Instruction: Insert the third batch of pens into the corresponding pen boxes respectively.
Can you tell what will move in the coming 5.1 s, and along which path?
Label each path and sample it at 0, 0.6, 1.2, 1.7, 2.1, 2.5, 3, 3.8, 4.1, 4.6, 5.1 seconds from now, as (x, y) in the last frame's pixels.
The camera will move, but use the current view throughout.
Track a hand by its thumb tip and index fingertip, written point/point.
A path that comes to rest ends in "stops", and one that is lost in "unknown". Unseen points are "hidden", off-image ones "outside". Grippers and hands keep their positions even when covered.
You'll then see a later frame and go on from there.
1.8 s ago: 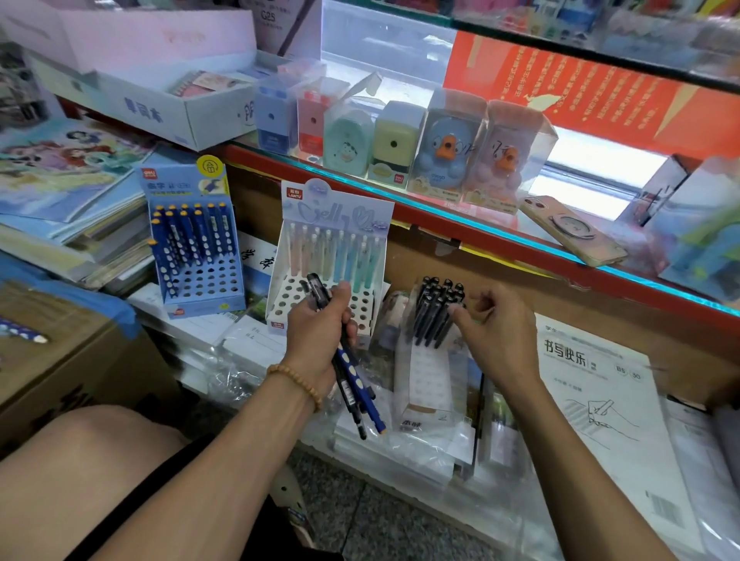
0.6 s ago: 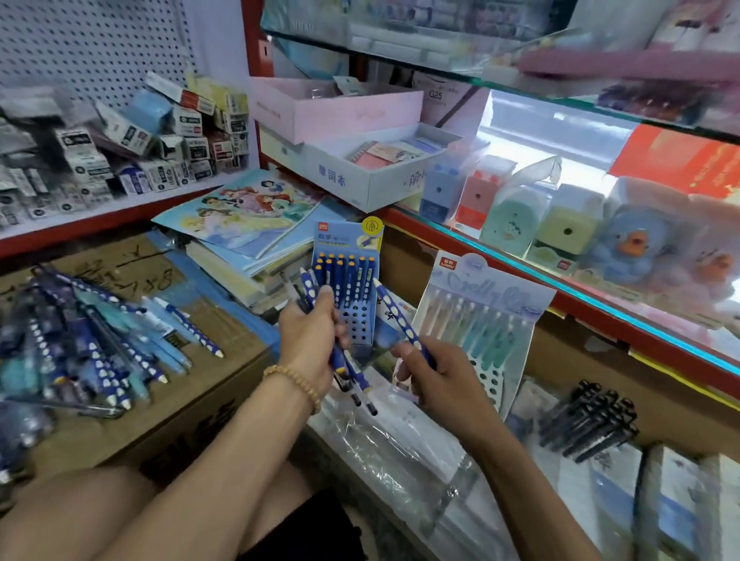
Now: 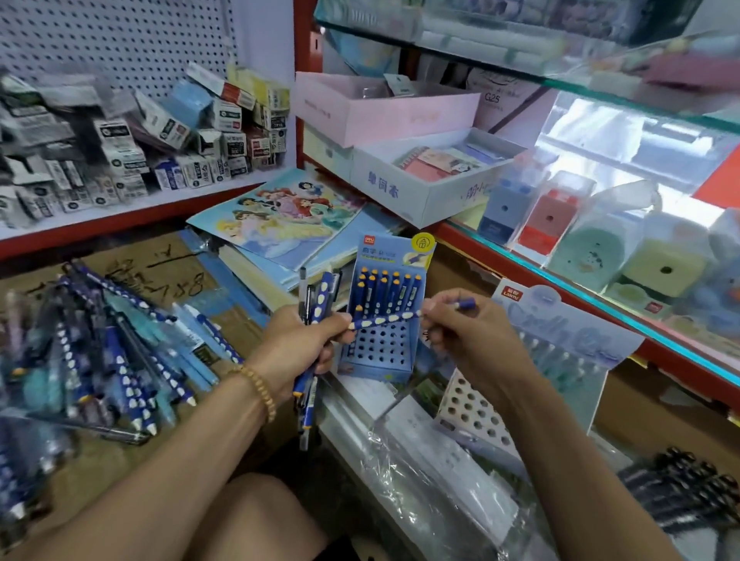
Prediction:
bunch of blue and black pens: (312, 353) (319, 331) (323, 330) (339, 353) (403, 404) (518, 461) (539, 494) (524, 478) (474, 425) (338, 371) (317, 342)
blue pen with white spots: (407, 315) (408, 297) (398, 301) hidden hidden hidden hidden hidden hidden hidden hidden
black gel pen: hidden hidden (337, 315) (394, 304) (508, 327) outside (732, 539) hidden hidden hidden hidden
blue pen with white spots: hidden hidden hidden hidden hidden hidden (567, 501) (552, 471) (548, 414) (464, 302) (422, 308)
blue pen with white spots: hidden hidden hidden hidden hidden hidden hidden hidden hidden (345, 354) (329, 326)
left hand: (348, 315)/(347, 329) (334, 276)/(342, 291) (353, 284)/(360, 301) (381, 312)/(383, 322) (447, 347)/(447, 369) (564, 408)/(564, 429) (561, 435)/(574, 456) (546, 414)/(554, 428) (484, 358)/(497, 372) (353, 316)/(369, 325) (327, 283)/(347, 292)
right hand: (419, 307)/(423, 311) (415, 292)/(415, 287) (405, 285)/(407, 290) (422, 267)/(415, 279) (554, 295)/(547, 300) outside outside (660, 473)/(656, 480) (576, 432)/(572, 442) (482, 296)/(478, 296) (428, 298)/(427, 305)

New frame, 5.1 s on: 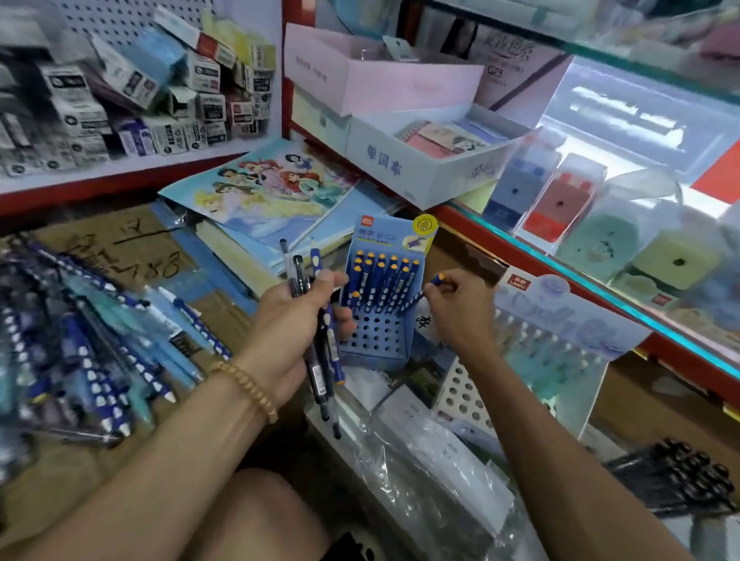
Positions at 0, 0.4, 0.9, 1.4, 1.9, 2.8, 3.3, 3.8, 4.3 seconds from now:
bunch of blue and black pens: (314, 333) (318, 334) (320, 337) (294, 337) (287, 338) (287, 329) (285, 324) (340, 346) (462, 447)
blue pen with white spots: (421, 295) (404, 287) hidden hidden hidden hidden hidden hidden hidden
blue pen with white spots: (327, 316) (340, 317) (349, 311) (369, 296) (411, 284) (367, 298) (363, 305) hidden hidden
black gel pen: hidden hidden hidden hidden hidden (318, 332) (317, 329) (400, 351) (672, 455)
left hand: (326, 268)/(347, 278) (338, 271)/(353, 279) (339, 276)/(353, 279) (311, 274)/(321, 282) (313, 288)/(321, 288) (307, 276)/(320, 271) (312, 272)/(320, 267) (376, 294)/(386, 296) (522, 387)/(526, 413)
right hand: (428, 284)/(426, 293) (415, 271)/(414, 279) (400, 269)/(398, 291) (396, 308)/(393, 313) (426, 274)/(420, 275) (365, 278)/(376, 297) (371, 278)/(376, 295) (400, 364)/(405, 383) (654, 464)/(669, 431)

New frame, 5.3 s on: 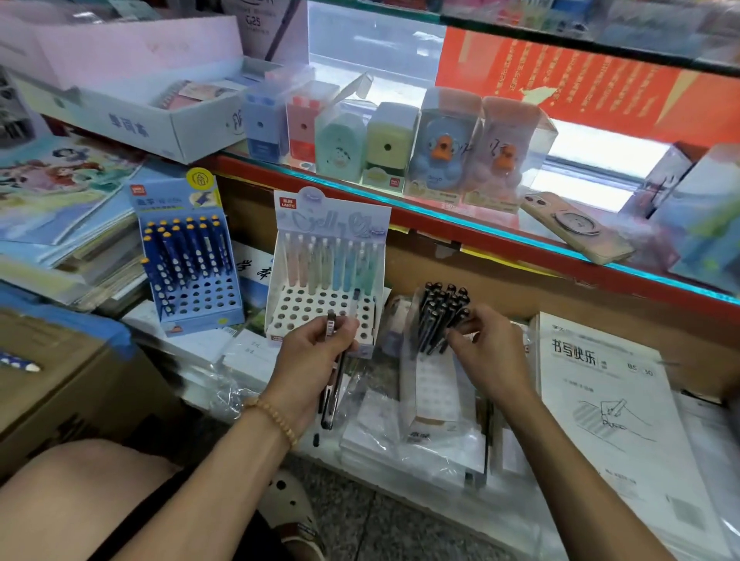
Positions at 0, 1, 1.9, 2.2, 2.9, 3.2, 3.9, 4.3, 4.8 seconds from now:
bunch of blue and black pens: (334, 364) (336, 383) hidden hidden hidden hidden hidden hidden hidden
black gel pen: (342, 359) (414, 339) (487, 343) (451, 337) hidden hidden hidden hidden hidden
black gel pen: (324, 379) (336, 385) (360, 376) (373, 346) (400, 347) (433, 329) (475, 335) (468, 328) (459, 339)
left hand: (355, 318)/(359, 324) (362, 320)/(364, 330) (374, 331)/(381, 320) (380, 351)/(381, 335) (398, 361)/(403, 345) (403, 355)/(416, 353) (380, 362)/(390, 365) (384, 360)/(390, 360) (384, 358)/(392, 362)
right hand: (448, 326)/(452, 318) (432, 346)/(426, 344) (491, 332)/(503, 355) (453, 322)/(470, 346) (410, 326)/(408, 330) (460, 302)/(462, 298) (491, 307)/(495, 305) (485, 302)/(487, 303) (466, 320)/(467, 318)

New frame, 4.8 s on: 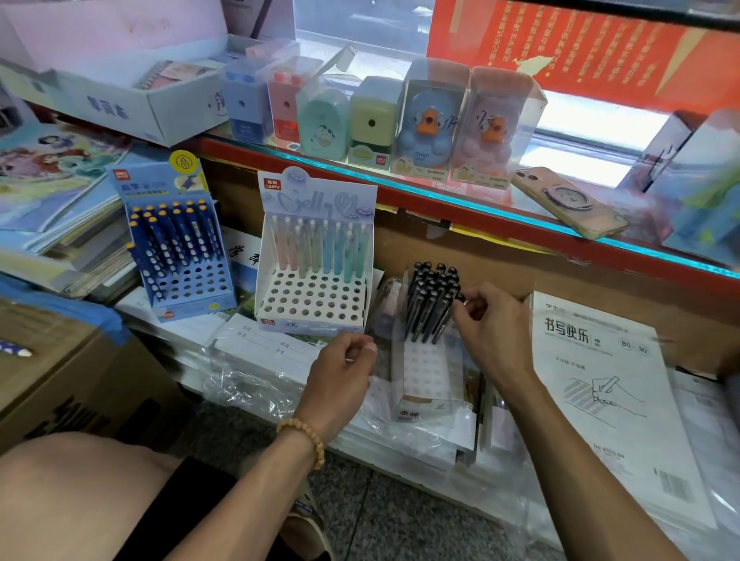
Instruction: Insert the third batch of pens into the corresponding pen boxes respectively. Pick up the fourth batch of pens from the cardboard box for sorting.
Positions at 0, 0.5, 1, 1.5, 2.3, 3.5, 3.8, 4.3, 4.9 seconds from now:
left hand: (370, 338)/(378, 341) (206, 310)/(219, 297) outside outside outside outside outside outside outside
right hand: (455, 300)/(455, 298) (321, 260)/(320, 253) outside outside outside outside outside outside outside

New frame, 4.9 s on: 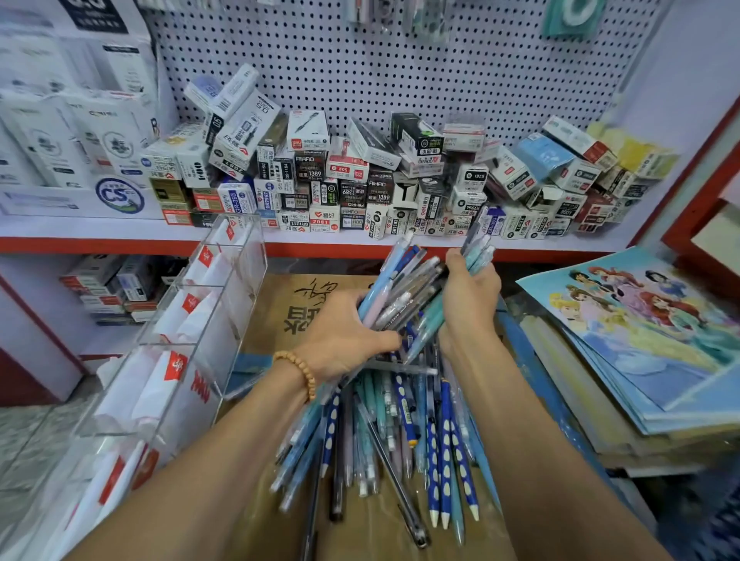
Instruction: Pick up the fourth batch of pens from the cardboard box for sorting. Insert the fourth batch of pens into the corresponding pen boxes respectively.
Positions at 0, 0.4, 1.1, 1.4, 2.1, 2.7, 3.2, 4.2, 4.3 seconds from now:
bunch of mixed pastel and clear pens: (364, 330) (353, 305) (438, 269) (543, 274) outside hidden hidden hidden hidden
bunch of teal pens: (453, 291) (477, 343) (583, 430) (726, 520) hidden hidden hidden hidden hidden
black gel pen: hidden hidden (508, 319) (655, 387) hidden hidden hidden hidden hidden
left hand: (404, 346)/(392, 325) (397, 296)/(382, 294) (504, 268)/(477, 267) (636, 285)/(597, 279) outside unknown
right hand: (452, 253)/(454, 259) (448, 285)/(447, 298) (521, 339)/(505, 362) (703, 403)/(714, 438) unknown

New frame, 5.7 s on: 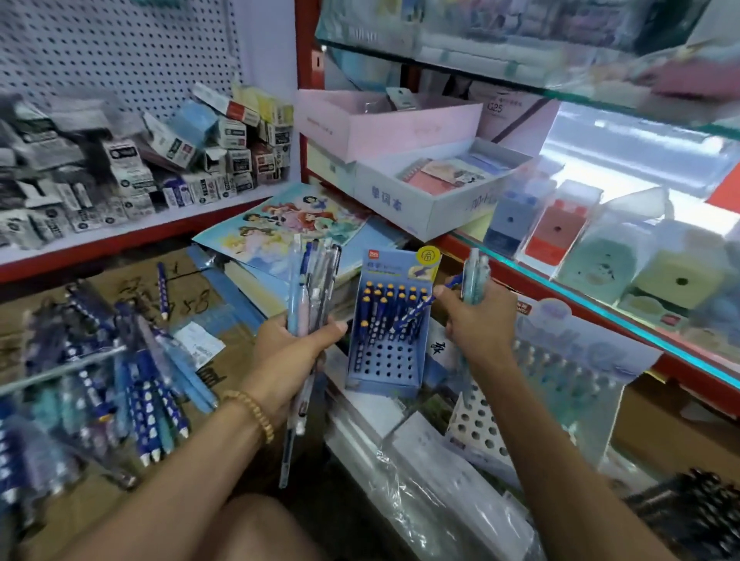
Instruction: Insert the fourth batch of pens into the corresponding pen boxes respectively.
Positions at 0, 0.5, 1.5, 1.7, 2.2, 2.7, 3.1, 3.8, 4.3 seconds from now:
bunch of mixed pastel and clear pens: (305, 335) (299, 321) (313, 327) (314, 328) (340, 336) (367, 360) (393, 369) (476, 393) (443, 383)
bunch of teal pens: (472, 307) (422, 314) (418, 324) (415, 320) (431, 333) (459, 317) (536, 342) (714, 388) (695, 389)
blue pen with white spots: (419, 308) (388, 323) (381, 324) (381, 323) hidden hidden hidden hidden hidden
light blue pen: hidden hidden hidden hidden hidden (433, 344) (456, 351) (577, 371) (596, 390)
left hand: (346, 321)/(331, 330) (337, 302)/(325, 303) (350, 312)/(339, 311) (352, 311)/(339, 311) (382, 333)/(364, 327) (410, 373)/(397, 363) (429, 387)/(426, 380) (521, 396)/(519, 394) (490, 375)/(482, 372)
right hand: (435, 285)/(446, 296) (397, 309)/(408, 316) (387, 306)/(400, 314) (387, 305)/(401, 319) (422, 281)/(419, 286) (452, 264)/(447, 269) (506, 292)/(490, 316) (655, 336)/(649, 331) (633, 358)/(647, 362)

